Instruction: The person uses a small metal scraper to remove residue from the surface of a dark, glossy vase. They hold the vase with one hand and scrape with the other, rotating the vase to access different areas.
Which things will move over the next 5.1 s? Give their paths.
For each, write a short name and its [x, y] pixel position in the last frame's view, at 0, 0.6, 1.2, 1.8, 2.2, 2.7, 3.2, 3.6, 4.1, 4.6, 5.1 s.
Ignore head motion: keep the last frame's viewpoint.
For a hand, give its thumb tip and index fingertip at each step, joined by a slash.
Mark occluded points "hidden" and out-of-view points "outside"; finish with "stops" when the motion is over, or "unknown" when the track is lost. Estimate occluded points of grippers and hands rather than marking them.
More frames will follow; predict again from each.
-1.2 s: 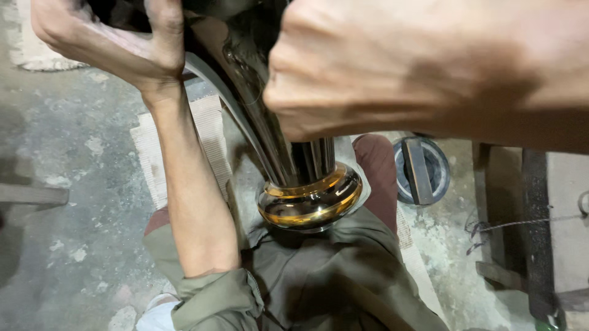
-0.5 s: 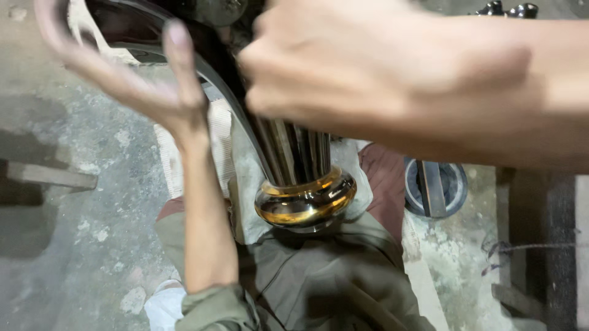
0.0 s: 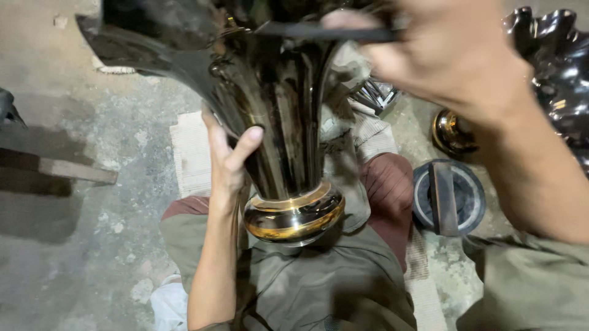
dark glossy flared vase with gold-banded base: [273, 106] [288, 106] [276, 104] [260, 103] [264, 102] [266, 100] [268, 100] [268, 100] [265, 99] [258, 102] [260, 104]
two-pronged metal scraper tool: hidden [250, 49] [342, 88] [327, 107] [302, 107] [292, 103] [286, 103] [280, 103] [273, 102] [230, 109] [235, 118]
left hand: [260, 131]/[212, 84] [257, 123]/[257, 81] [270, 131]/[206, 78] [287, 131]/[229, 90] [288, 126]/[286, 105] [290, 123]/[290, 92] [292, 122]/[291, 94] [292, 120]/[293, 94] [287, 123]/[288, 95] [279, 120]/[280, 99] [276, 125]/[273, 116]

